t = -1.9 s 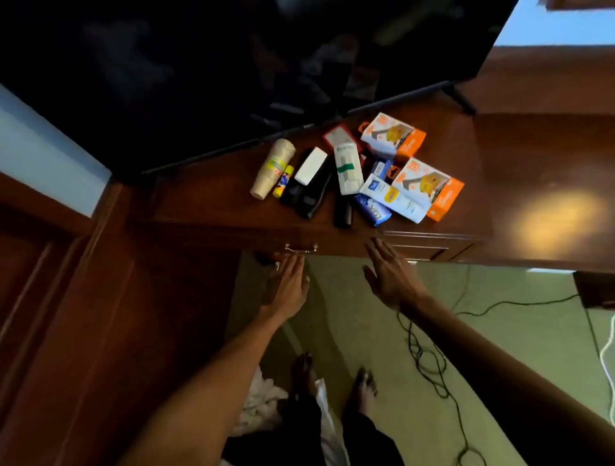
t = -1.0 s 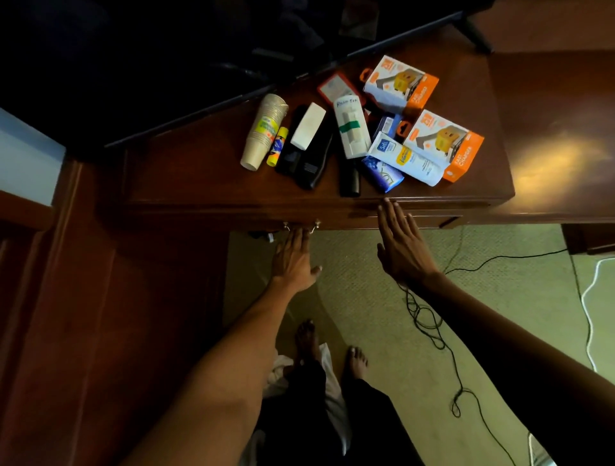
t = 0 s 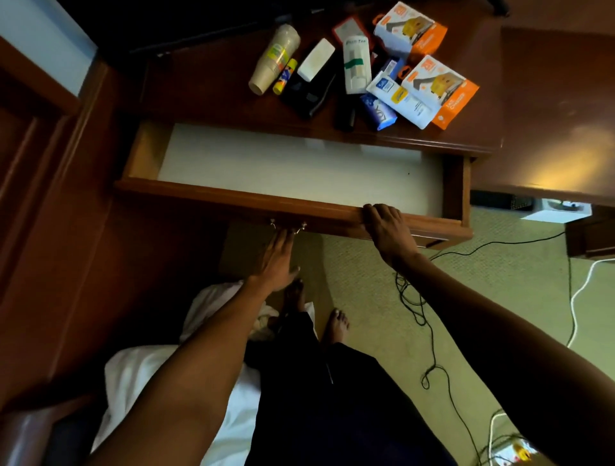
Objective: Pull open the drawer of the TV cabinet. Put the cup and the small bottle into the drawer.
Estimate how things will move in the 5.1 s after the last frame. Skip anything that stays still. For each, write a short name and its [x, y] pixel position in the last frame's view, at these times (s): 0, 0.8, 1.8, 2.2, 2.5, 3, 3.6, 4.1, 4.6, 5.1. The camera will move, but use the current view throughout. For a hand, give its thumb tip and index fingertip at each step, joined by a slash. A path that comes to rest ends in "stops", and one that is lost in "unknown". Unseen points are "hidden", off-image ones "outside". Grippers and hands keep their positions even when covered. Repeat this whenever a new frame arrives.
wooden drawer with white bottom: [298, 178] [297, 181] [300, 200] stops
wrapped stack of paper cups: [274, 60] [274, 60] [275, 50] [274, 66] [240, 78] [181, 126] [193, 181] [178, 172] [172, 188] [170, 188]
small yellow glue stick bottle: [284, 76] [284, 76] [284, 76] [284, 76] [282, 80] [229, 108] [223, 183] [185, 173] [174, 193] [166, 192]
left hand: [301, 269]/[291, 230] [306, 234]/[292, 219] [266, 67]/[260, 66] [264, 67]/[250, 64] [228, 78]/[217, 73] [182, 135]/[167, 108] [183, 194]/[173, 175] [172, 172]/[162, 143] [170, 159]/[166, 159] [166, 162]/[164, 156]
right hand: [364, 225]/[366, 214] [366, 247]/[366, 240] [319, 91]/[324, 92] [285, 69]/[296, 46] [269, 88]/[287, 57] [219, 119]/[223, 90] [214, 199]/[224, 168] [191, 175]/[200, 155] [181, 197]/[187, 187] [176, 202]/[175, 187]

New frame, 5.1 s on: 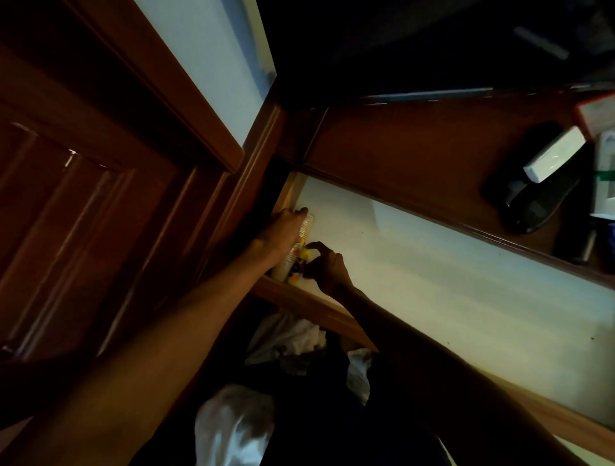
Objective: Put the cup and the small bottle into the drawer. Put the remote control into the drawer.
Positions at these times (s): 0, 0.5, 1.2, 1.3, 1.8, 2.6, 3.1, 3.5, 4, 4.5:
small white remote: [554, 154] [554, 154] [564, 149] [567, 148] [525, 132] [340, 234] [329, 258] [331, 265] [318, 273] [315, 272]
white air-conditioner remote: [605, 176] [605, 176] outside [612, 174] outside [398, 262] [363, 268] [361, 277] [343, 271] [336, 271]
left hand: [309, 230]/[302, 214] [355, 206]/[337, 213] [577, 156]/[548, 128] [574, 156]/[554, 132] [542, 133]/[526, 118] [341, 225]/[343, 225] [329, 252]/[325, 247] [329, 258]/[341, 240] [318, 255]/[320, 248] [318, 256]/[318, 247]
right hand: [307, 274]/[307, 252] [366, 263]/[369, 254] outside outside outside [398, 250]/[397, 250] [365, 258]/[370, 257] [367, 266]/[372, 264] [350, 269]/[359, 263] [341, 267]/[351, 265]

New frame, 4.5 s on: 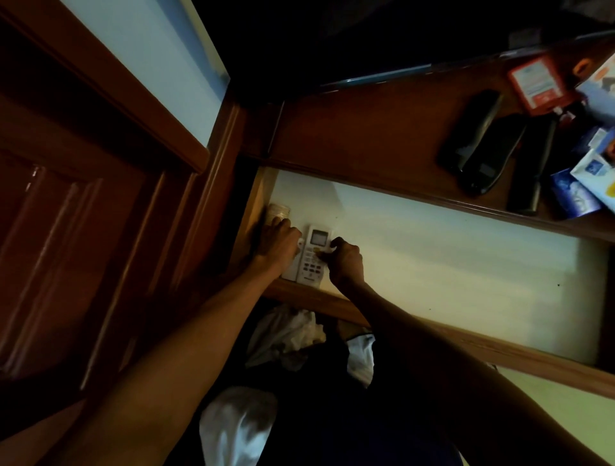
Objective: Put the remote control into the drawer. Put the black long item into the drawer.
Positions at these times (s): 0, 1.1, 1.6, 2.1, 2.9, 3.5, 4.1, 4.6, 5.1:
black remote: [471, 132] [475, 126] [450, 126] [382, 175] [346, 251] [349, 255] [342, 257] stops
curved black remote: [494, 154] [504, 144] [506, 139] [450, 165] [383, 260] [375, 257] [373, 257] [362, 261] [382, 273]
left hand: [295, 244]/[296, 236] [478, 139]/[452, 128] [442, 142]/[431, 117] [382, 181]/[376, 177] [348, 258]/[336, 249] [344, 248]/[341, 258] [349, 249]/[349, 219] [346, 249]/[347, 218] [374, 244]/[372, 227]
right hand: [319, 252]/[329, 249] [489, 161]/[533, 142] [489, 158]/[525, 122] [444, 175]/[459, 156] [382, 274]/[391, 257] [374, 270]/[384, 252] [374, 272]/[387, 240] [367, 281]/[376, 243] [390, 268]/[393, 254]

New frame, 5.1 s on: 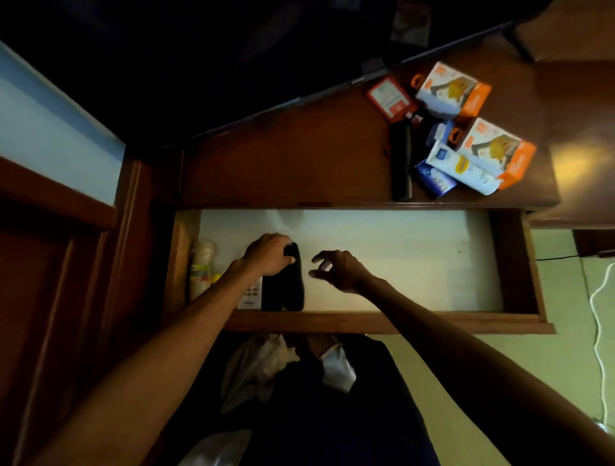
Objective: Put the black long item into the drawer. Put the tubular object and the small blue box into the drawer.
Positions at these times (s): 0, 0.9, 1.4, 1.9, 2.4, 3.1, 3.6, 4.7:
long slim black remote: [401, 160] [404, 155] [390, 147] [320, 233] [322, 273] [323, 274] [320, 274] [346, 266]
white and blue cream tube: [463, 168] [444, 156] [453, 147] [374, 228] [356, 277] [346, 275] [337, 276] [330, 280]
left hand: [294, 257]/[290, 243] [417, 163]/[392, 156] [394, 154]/[377, 145] [327, 240]/[303, 184] [327, 278]/[313, 229] [327, 281]/[312, 236] [321, 281]/[311, 234] [324, 257]/[323, 229]
right hand: [309, 275]/[313, 262] [455, 170]/[447, 136] [449, 144]/[446, 111] [372, 220]/[367, 212] [359, 267]/[354, 265] [351, 263]/[353, 257] [337, 273]/[346, 249] [340, 268]/[347, 251]

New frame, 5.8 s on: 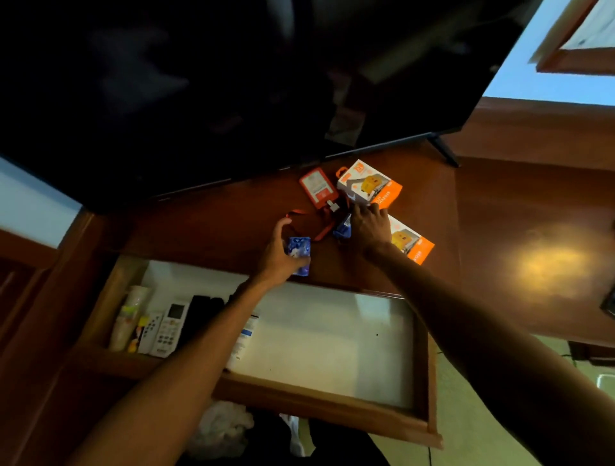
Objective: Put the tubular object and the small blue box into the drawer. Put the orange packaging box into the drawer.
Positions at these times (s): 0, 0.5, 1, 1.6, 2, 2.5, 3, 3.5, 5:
blue Lux soap pack: [299, 256] [270, 294] [265, 339] [260, 346] [252, 357] stops
blue soap pack with barcode: [344, 228] [317, 254] [298, 348] [280, 351] [274, 362] stops
orange and white charger box: [369, 185] [369, 185] [369, 185] [369, 185] [369, 185] [369, 185] [371, 188] [382, 189] [310, 354]
orange and white charger box: [407, 241] [407, 241] [407, 241] [407, 241] [407, 241] [407, 241] [395, 249] [441, 233] [357, 358]
left hand: [309, 261]/[293, 224] [277, 304]/[272, 278] [271, 346]/[269, 326] [256, 344]/[263, 324] [249, 355]/[257, 336] [281, 294]/[284, 291] [361, 179]/[342, 180] [382, 185]/[363, 166] [305, 348]/[306, 324]
right hand: [343, 239]/[356, 204] [309, 273]/[328, 237] [291, 371]/[302, 329] [280, 363]/[284, 332] [272, 371]/[282, 346] [312, 303]/[316, 295] [391, 272]/[410, 228] [430, 245]/[471, 223] [359, 366]/[382, 355]

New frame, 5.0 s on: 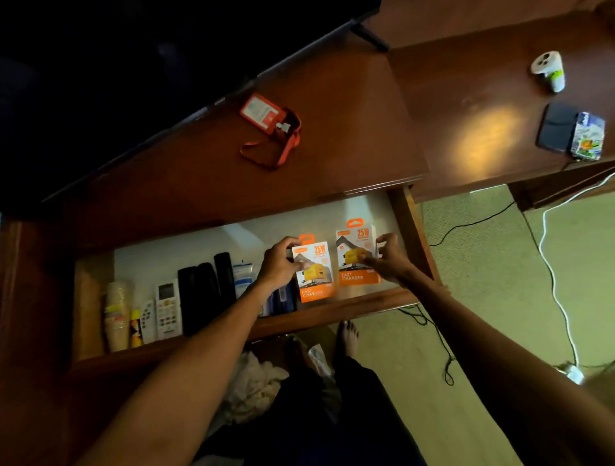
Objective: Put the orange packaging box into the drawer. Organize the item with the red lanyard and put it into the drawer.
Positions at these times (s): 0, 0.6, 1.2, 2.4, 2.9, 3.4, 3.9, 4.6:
orange and white charger box: [357, 256] [347, 268] stops
red badge holder with lanyard: [262, 113] [262, 113] [262, 113] [266, 127] [258, 101] [215, 38] [207, 59] [221, 92]
left hand: [308, 265]/[300, 245] [305, 274]/[299, 251] [303, 239]/[303, 237] [261, 116]/[267, 102] [252, 73]/[253, 68] [198, 28]/[200, 26] [190, 44]/[176, 37] [199, 58]/[213, 48]
right hand: [361, 259]/[378, 242] [353, 275]/[366, 259] [342, 231]/[353, 229] [298, 124]/[303, 121] [297, 40]/[283, 50] [267, 69]/[254, 91] [248, 83]/[250, 107] outside/[256, 28]

